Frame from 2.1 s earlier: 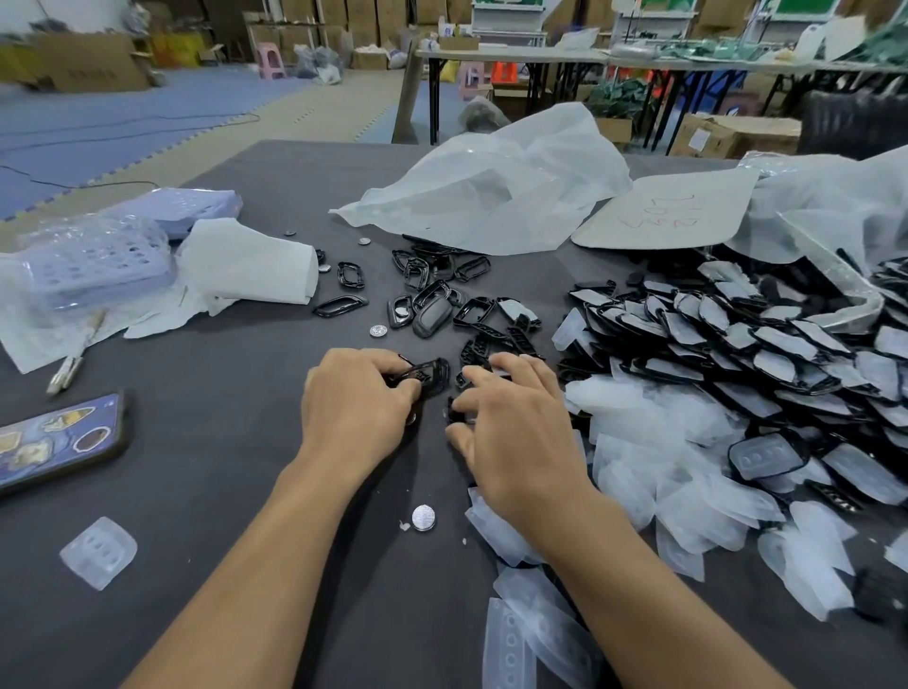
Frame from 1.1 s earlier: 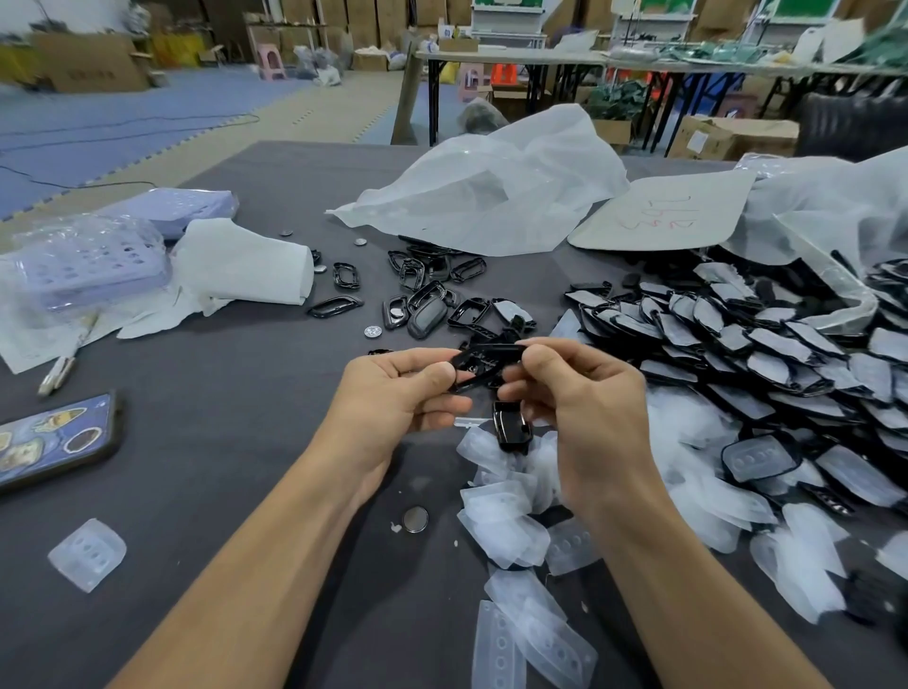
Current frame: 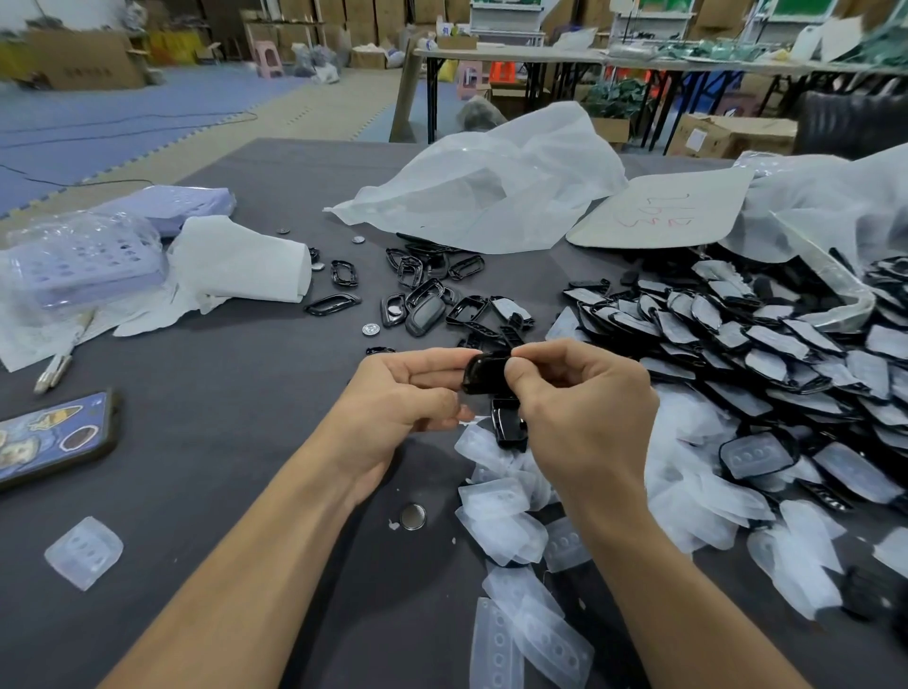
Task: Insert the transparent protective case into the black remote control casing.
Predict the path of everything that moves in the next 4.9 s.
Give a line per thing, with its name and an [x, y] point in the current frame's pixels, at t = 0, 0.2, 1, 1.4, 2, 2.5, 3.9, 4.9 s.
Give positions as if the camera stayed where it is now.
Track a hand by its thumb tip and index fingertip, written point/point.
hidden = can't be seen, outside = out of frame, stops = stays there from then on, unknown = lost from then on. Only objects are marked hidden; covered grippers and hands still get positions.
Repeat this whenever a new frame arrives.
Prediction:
black remote casing frame: [487, 374] [488, 374] [484, 385] [400, 339] [432, 353] [451, 363] [479, 400] [496, 391]
black button insert: [494, 372] [494, 373] [488, 383] [403, 336] [435, 352] [454, 362] hidden hidden
transparent protective case: [481, 448] [481, 448] [481, 448] [474, 442] [486, 381] [510, 373] [473, 400] [492, 392]
left hand: [462, 414]/[487, 365] [469, 405]/[487, 364] [474, 384]/[493, 378] [394, 347]/[396, 339] [427, 354]/[433, 349] [450, 359]/[449, 359] [427, 335]/[499, 382] [458, 419]/[511, 383]
right hand: [509, 357]/[508, 356] [506, 361]/[505, 362] [494, 375]/[491, 382] [447, 435]/[474, 437] [503, 395]/[477, 379] [493, 394]/[506, 381] [474, 391]/[475, 404] [466, 393]/[526, 378]

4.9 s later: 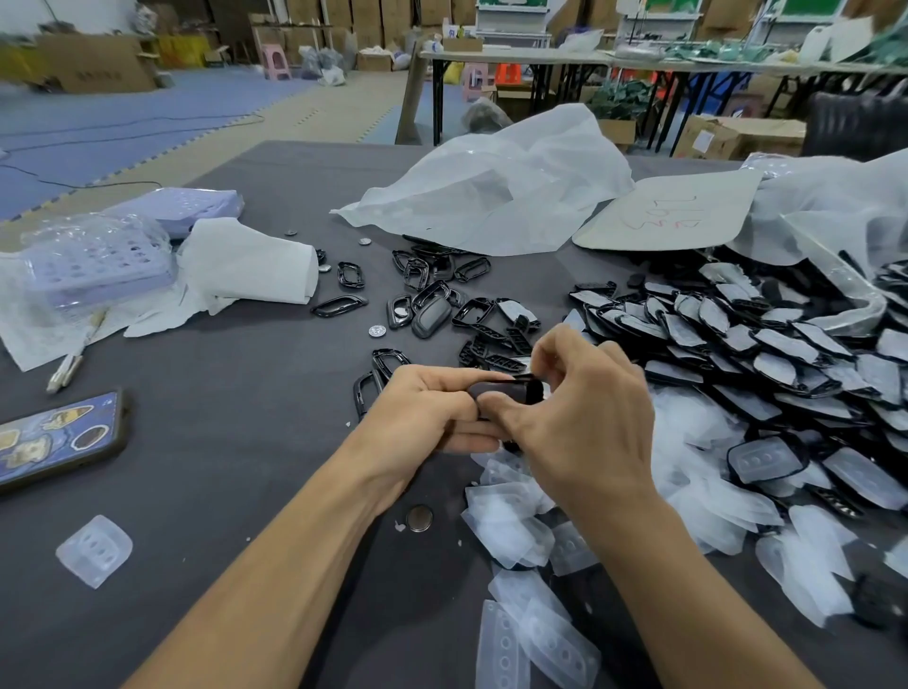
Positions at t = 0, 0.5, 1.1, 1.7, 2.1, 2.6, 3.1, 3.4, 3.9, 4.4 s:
left hand: [463, 421]/[517, 385] [481, 416]/[511, 370] [481, 415]/[507, 384] [468, 428]/[511, 385] [478, 407]/[506, 393] [480, 416]/[516, 393] [473, 423]/[519, 402] [477, 414]/[510, 403] [473, 423]/[514, 392] [473, 416]/[502, 387]
right hand: [472, 396]/[532, 381] [519, 380]/[521, 374] [518, 373]/[518, 373] [518, 375]/[513, 387] [517, 385]/[507, 393] [497, 382]/[505, 395] [498, 380]/[511, 397] [501, 379]/[502, 391] [518, 391]/[509, 375] [518, 384]/[501, 377]

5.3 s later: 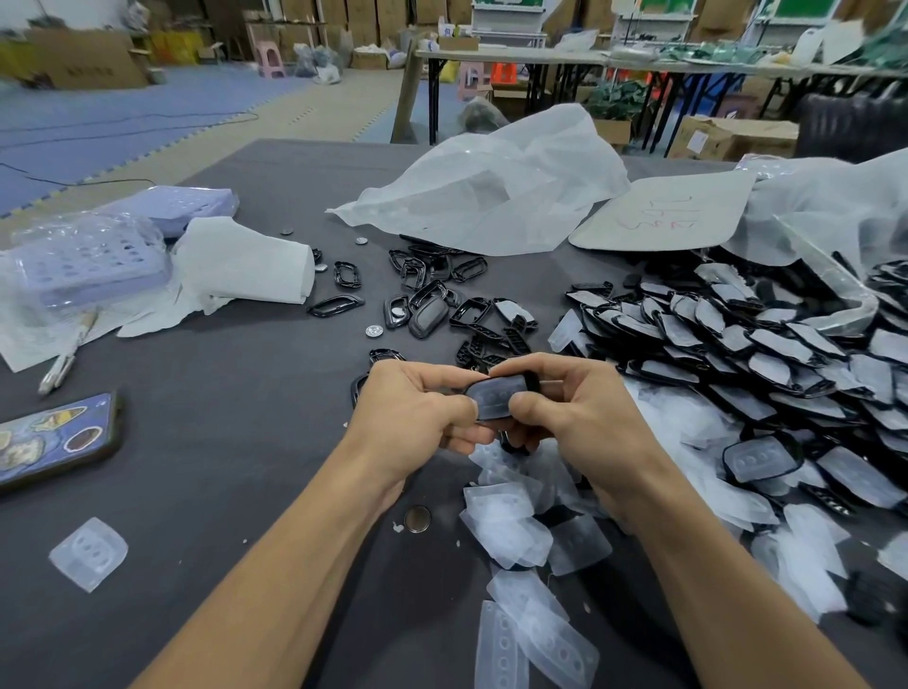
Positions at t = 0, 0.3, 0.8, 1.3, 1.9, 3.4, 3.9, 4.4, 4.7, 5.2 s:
black remote casing frame: [499, 396] [498, 393] [730, 284] [691, 325] stops
transparent protective case: [497, 396] [497, 393] [730, 281] [691, 324] stops
black remote casing frame: [386, 359] [386, 359] [402, 364] [416, 368] [434, 385] [449, 363] [462, 364] [463, 371] stops
black button insert: hidden hidden hidden [566, 371] [576, 368] [501, 342] [489, 343] [472, 368] stops
left hand: [468, 416]/[491, 385] [465, 418]/[497, 389] [405, 365]/[422, 331] [410, 370]/[422, 356] [435, 375]/[434, 371] [443, 376]/[442, 360] [456, 393]/[464, 341] [461, 382]/[471, 348] [454, 378]/[463, 358] [456, 375]/[457, 358]
right hand: [512, 405]/[489, 380] [512, 418]/[498, 361] [635, 359]/[721, 289] [579, 375]/[572, 349] [586, 382]/[570, 343] [521, 337]/[508, 342] [501, 363]/[504, 342] [488, 365]/[483, 357] [476, 367]/[468, 360] [476, 361]/[476, 344]

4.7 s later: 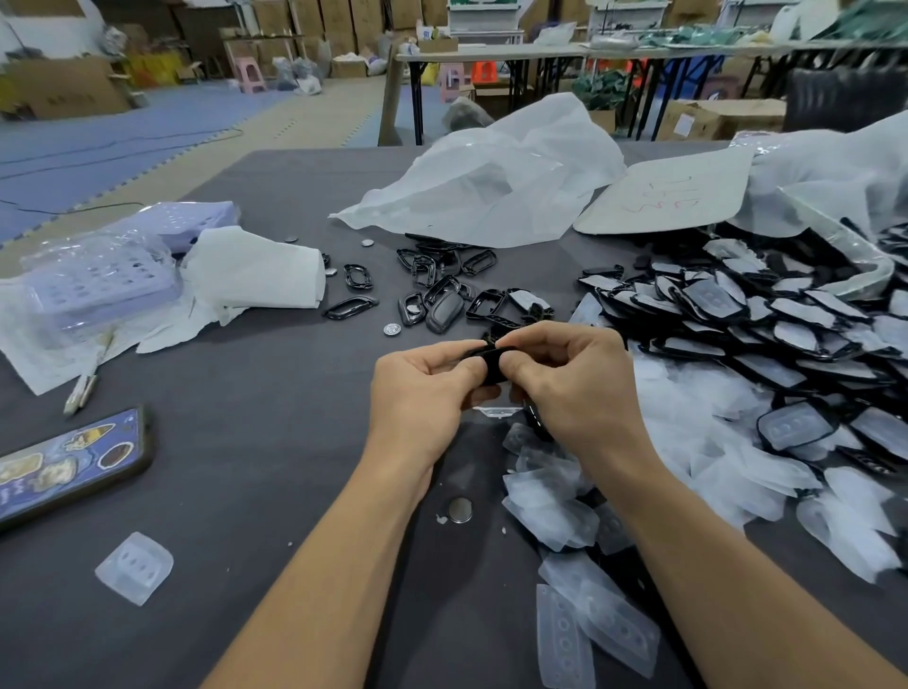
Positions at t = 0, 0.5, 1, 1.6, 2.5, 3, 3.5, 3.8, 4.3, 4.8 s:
black remote casing frame: [491, 364] [488, 361] [476, 345] [500, 353] [512, 372] [491, 345] [431, 317] [429, 317] [470, 344] [489, 353]
black button insert: [495, 364] [496, 357] [547, 334] [527, 348] [515, 372] [494, 344] [432, 315] [431, 315] [470, 342] [483, 351]
transparent protective case: hidden hidden [523, 439] [523, 439] [523, 439] [523, 439] [517, 444] [494, 402] [506, 329] [504, 347]
left hand: [481, 369]/[490, 347] [483, 366]/[483, 348] [461, 371]/[472, 336] [494, 372]/[498, 336] [493, 389]/[516, 356] [464, 350]/[474, 342] [407, 330]/[413, 329] [408, 330]/[412, 328] [449, 344]/[461, 339] [476, 350]/[483, 344]
right hand: [504, 356]/[496, 349] [503, 350]/[503, 332] [547, 336]/[540, 315] [527, 336]/[531, 325] [499, 356]/[509, 348] [520, 341]/[515, 342] [500, 433]/[515, 425] [484, 379]/[485, 393] [512, 341]/[504, 332] [509, 347]/[506, 348]

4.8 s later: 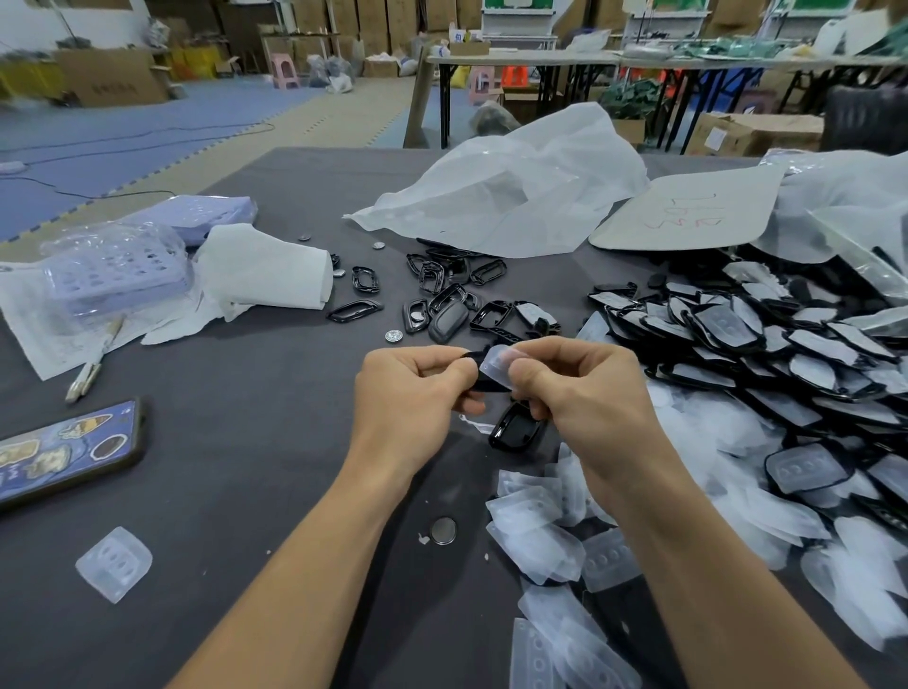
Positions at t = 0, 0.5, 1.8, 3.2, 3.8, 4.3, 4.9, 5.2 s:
black remote casing frame: [485, 369] [511, 385] [511, 366] [505, 375] [517, 379] stops
transparent protective case: [499, 365] [511, 383] [509, 366] [504, 375] [514, 379] stops
left hand: [472, 366]/[480, 359] [482, 389]/[526, 380] [484, 383]/[506, 362] [484, 372]/[502, 367] [488, 400]/[520, 381] [487, 391]/[506, 401] [493, 406]/[513, 403] [495, 394]/[514, 402]
right hand: [505, 365]/[501, 366] [497, 374]/[501, 386] [529, 366]/[536, 358] [521, 364]/[516, 359] [517, 358]/[515, 359] [511, 366]/[510, 365] [522, 373]/[510, 363] [525, 373]/[507, 371]

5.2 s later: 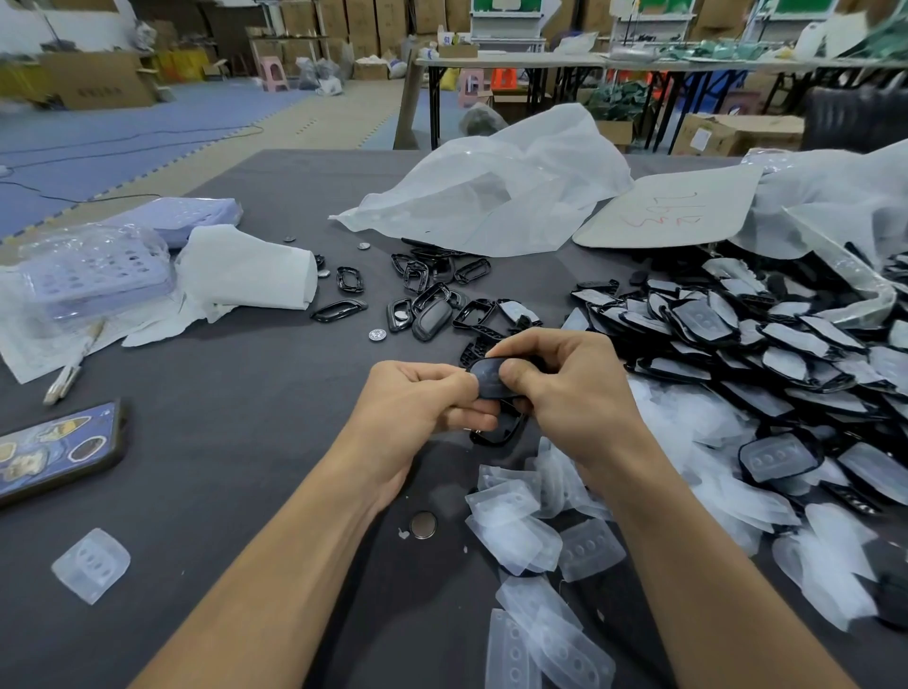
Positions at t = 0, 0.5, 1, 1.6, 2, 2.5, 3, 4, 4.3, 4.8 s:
black remote casing frame: [499, 378] [493, 372] [484, 372] [482, 372] [551, 342] [679, 329] stops
transparent protective case: [495, 378] [491, 372] [482, 372] [480, 372] [548, 340] [679, 328] stops
black remote casing frame: hidden hidden hidden hidden hidden hidden [399, 403] [435, 400] [461, 410] [437, 365]
black button insert: hidden hidden hidden hidden hidden hidden [524, 373] [515, 354] [503, 357] [485, 366]
left hand: [475, 390]/[494, 397] [469, 381]/[481, 392] [466, 372]/[479, 370] [465, 372]/[480, 371] [458, 347]/[452, 341] [392, 364]/[389, 320] [374, 333]/[389, 337] [398, 367]/[426, 361] [428, 370]/[439, 358] [416, 382]/[433, 377]
right hand: [505, 369]/[486, 366] [499, 370]/[492, 353] [506, 381]/[482, 353] [510, 372]/[490, 332] [554, 358]/[561, 308] [515, 379]/[495, 346] [513, 366]/[504, 359] [522, 350]/[514, 319] [506, 353]/[501, 348] [493, 354]/[492, 344]

